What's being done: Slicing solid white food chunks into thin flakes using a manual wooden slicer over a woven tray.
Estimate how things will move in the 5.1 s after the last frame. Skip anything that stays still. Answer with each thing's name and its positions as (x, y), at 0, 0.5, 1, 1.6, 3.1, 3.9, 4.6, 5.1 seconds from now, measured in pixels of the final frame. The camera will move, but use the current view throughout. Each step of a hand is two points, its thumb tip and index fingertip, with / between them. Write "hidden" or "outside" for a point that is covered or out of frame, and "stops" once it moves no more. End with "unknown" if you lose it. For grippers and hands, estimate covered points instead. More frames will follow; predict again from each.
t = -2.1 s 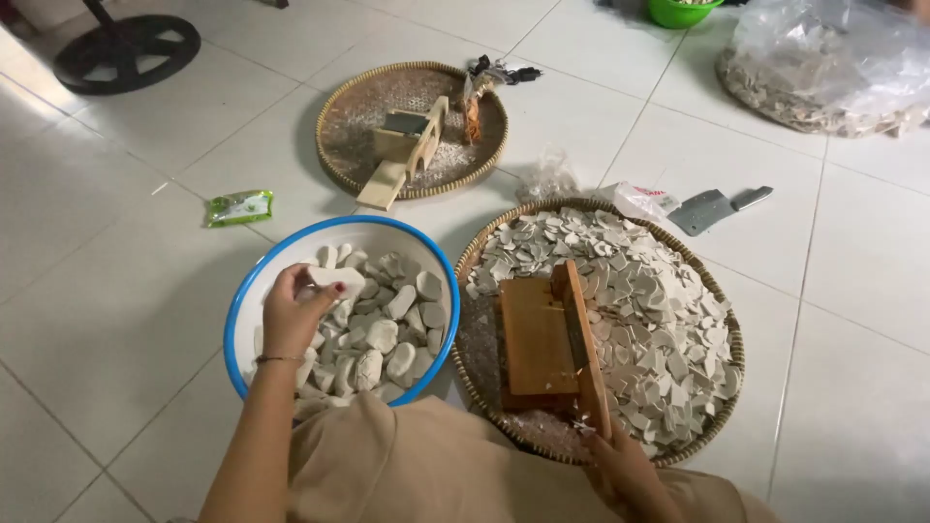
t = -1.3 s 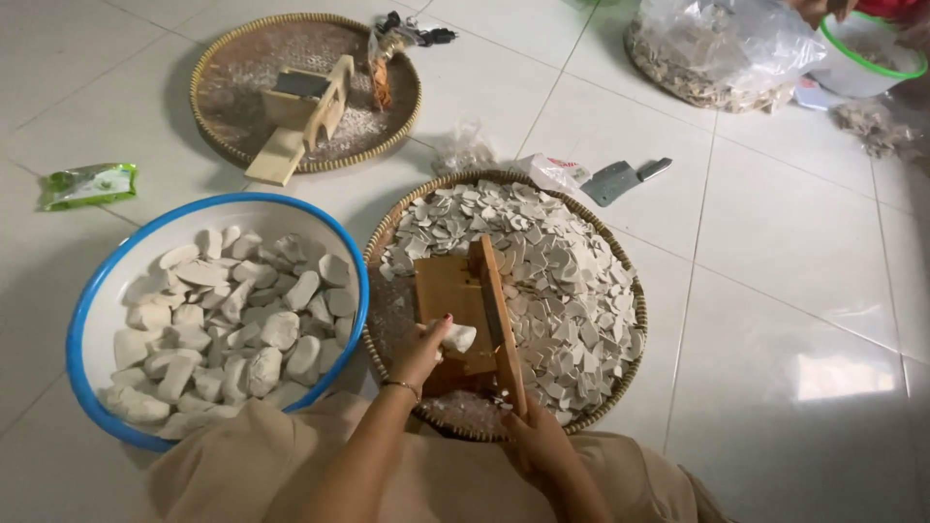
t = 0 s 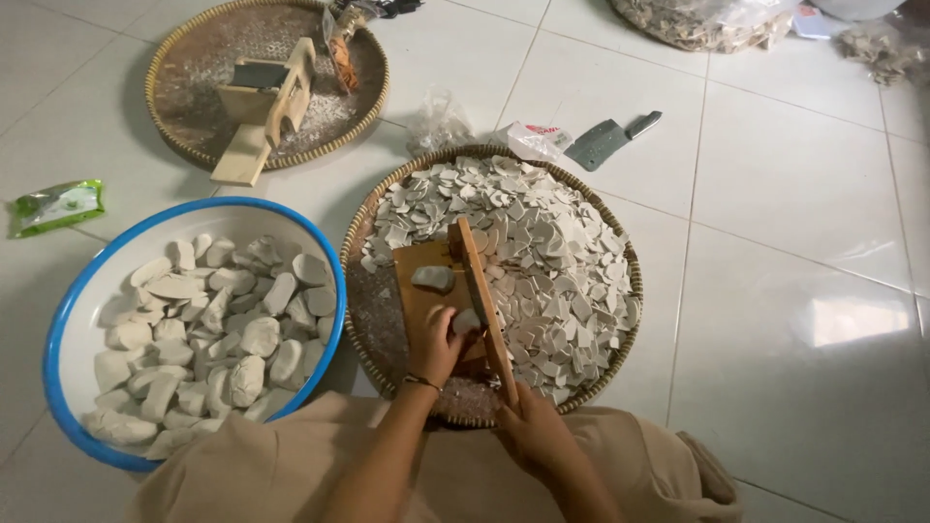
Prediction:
right hand: (496, 413)/(494, 415) (493, 409)/(493, 411) (520, 404)/(516, 360) (476, 381)/(517, 336) (497, 383)/(526, 343) (484, 411)/(489, 367) (506, 385)/(505, 355) (482, 355)/(511, 303)

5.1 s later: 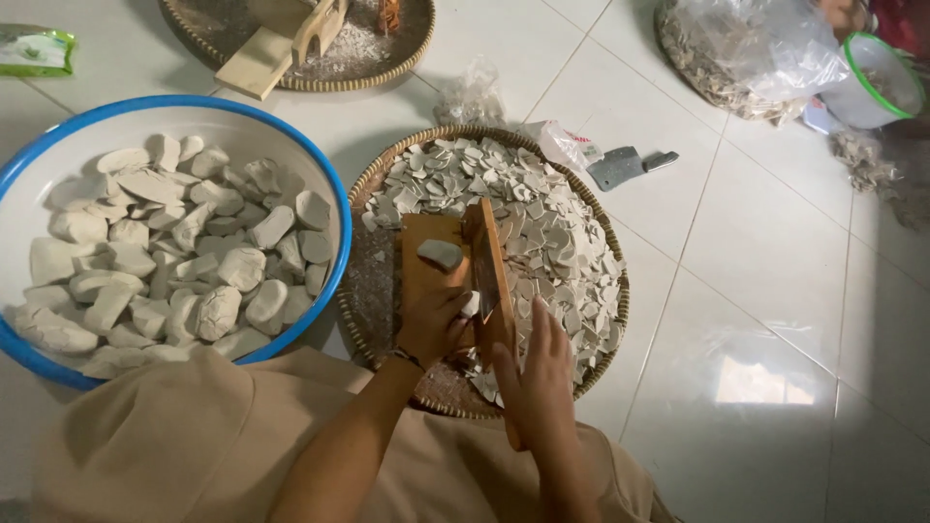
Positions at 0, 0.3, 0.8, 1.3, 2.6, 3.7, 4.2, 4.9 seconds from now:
right hand: (499, 350)/(539, 304) (463, 349)/(512, 303) (461, 355)/(509, 315) (490, 355)/(536, 321) (505, 398)/(503, 390) (497, 401)/(507, 373) (518, 422)/(532, 387) (549, 403)/(515, 395)

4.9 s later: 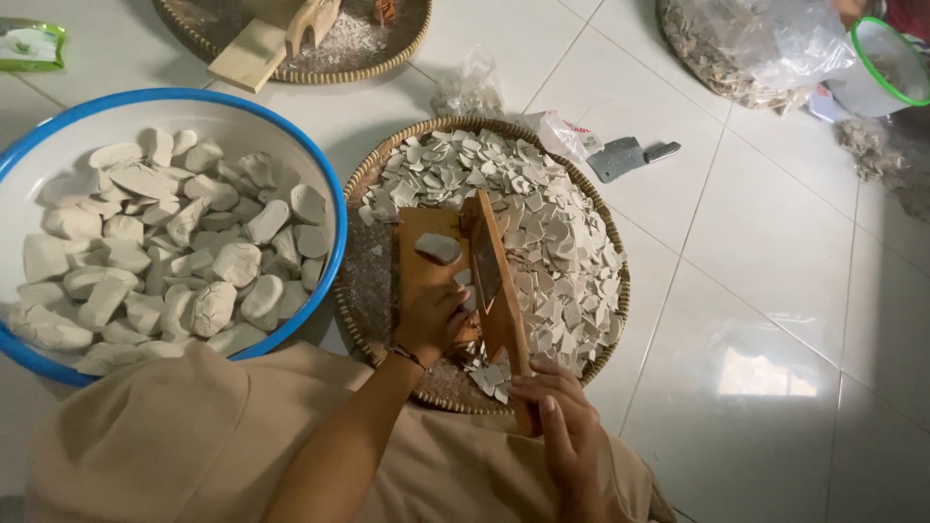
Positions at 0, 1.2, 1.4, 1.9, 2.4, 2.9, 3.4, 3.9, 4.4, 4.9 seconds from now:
left hand: (468, 308)/(468, 292) (462, 273)/(469, 266) (455, 277)/(465, 269) (493, 255)/(499, 219) (477, 309)/(478, 299) (469, 313)/(468, 291) (468, 314)/(470, 291) (470, 310)/(470, 291) (467, 309)/(459, 303) (468, 305)/(468, 292)
right hand: (546, 397)/(512, 388) (516, 383)/(513, 349) (516, 383)/(513, 350) (513, 386)/(509, 350) (511, 387)/(506, 352) (511, 388)/(513, 347) (493, 385)/(528, 337) (486, 396)/(515, 341) (482, 404)/(511, 351) (528, 392)/(535, 345)

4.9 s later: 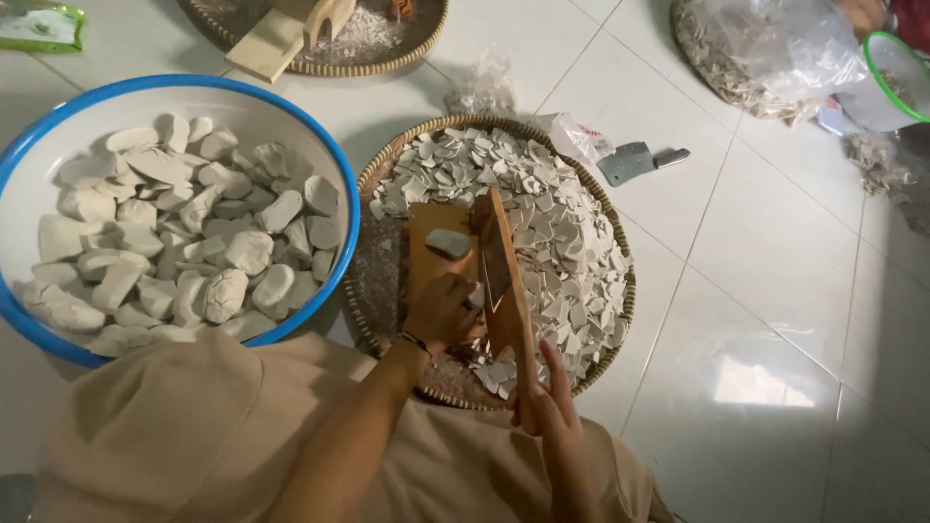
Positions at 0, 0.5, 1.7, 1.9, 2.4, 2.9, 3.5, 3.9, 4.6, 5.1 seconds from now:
right hand: (536, 388)/(543, 343) (502, 372)/(535, 320) (491, 401)/(525, 353) (490, 399)/(520, 352) (533, 388)/(536, 344) (514, 315)/(543, 275) (512, 344)/(511, 341) (505, 344)/(503, 342) (518, 339)/(526, 319) (509, 356)/(521, 308)

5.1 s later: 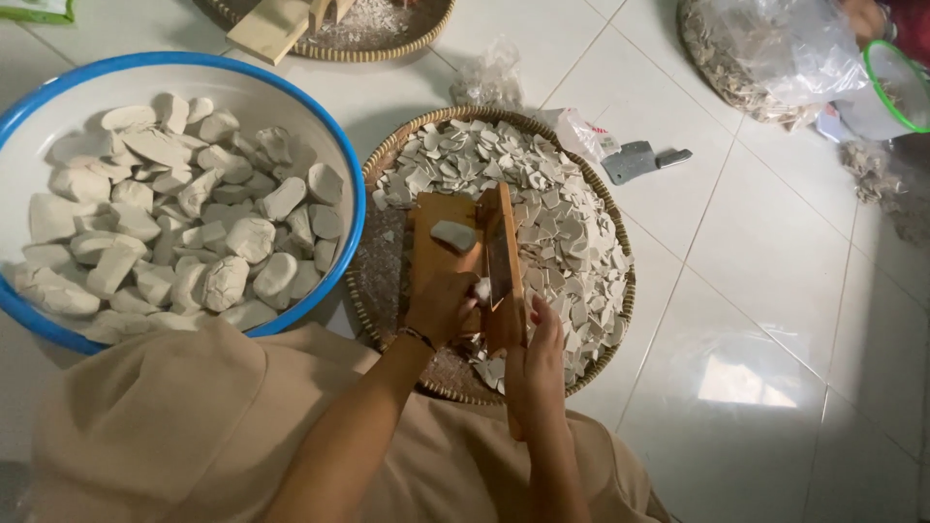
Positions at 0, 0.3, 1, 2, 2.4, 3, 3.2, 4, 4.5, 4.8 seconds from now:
left hand: (477, 299)/(479, 277) (478, 294)/(475, 291) (479, 300)/(476, 287) (476, 298)/(481, 298) (484, 291)/(483, 295) (488, 298)/(483, 284) (485, 301)/(474, 300) (474, 296)/(464, 303) (474, 295)/(485, 292) (482, 293)/(487, 292)
right hand: (521, 350)/(535, 302) (499, 346)/(525, 310) (486, 358)/(520, 318) (520, 343)/(542, 309) (486, 351)/(532, 297) (482, 360)/(514, 306) (477, 358)/(512, 306) (494, 355)/(551, 322) (519, 353)/(553, 312) (485, 357)/(527, 301)

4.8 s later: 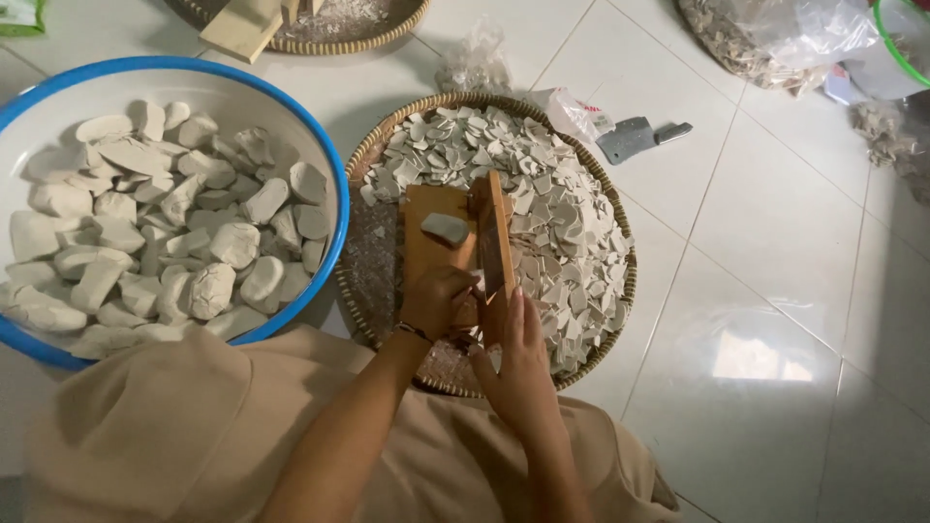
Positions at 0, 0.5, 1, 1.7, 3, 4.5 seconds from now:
left hand: (473, 284)/(478, 284) (472, 294)/(464, 293) (469, 289)/(455, 296) (465, 279)/(475, 283) (476, 284)/(470, 267) (472, 275)/(470, 274)
right hand: (474, 351)/(516, 292) (468, 354)/(504, 298) (476, 352)/(528, 313) (518, 350)/(536, 316) (465, 353)/(503, 302) (497, 360)/(504, 349)

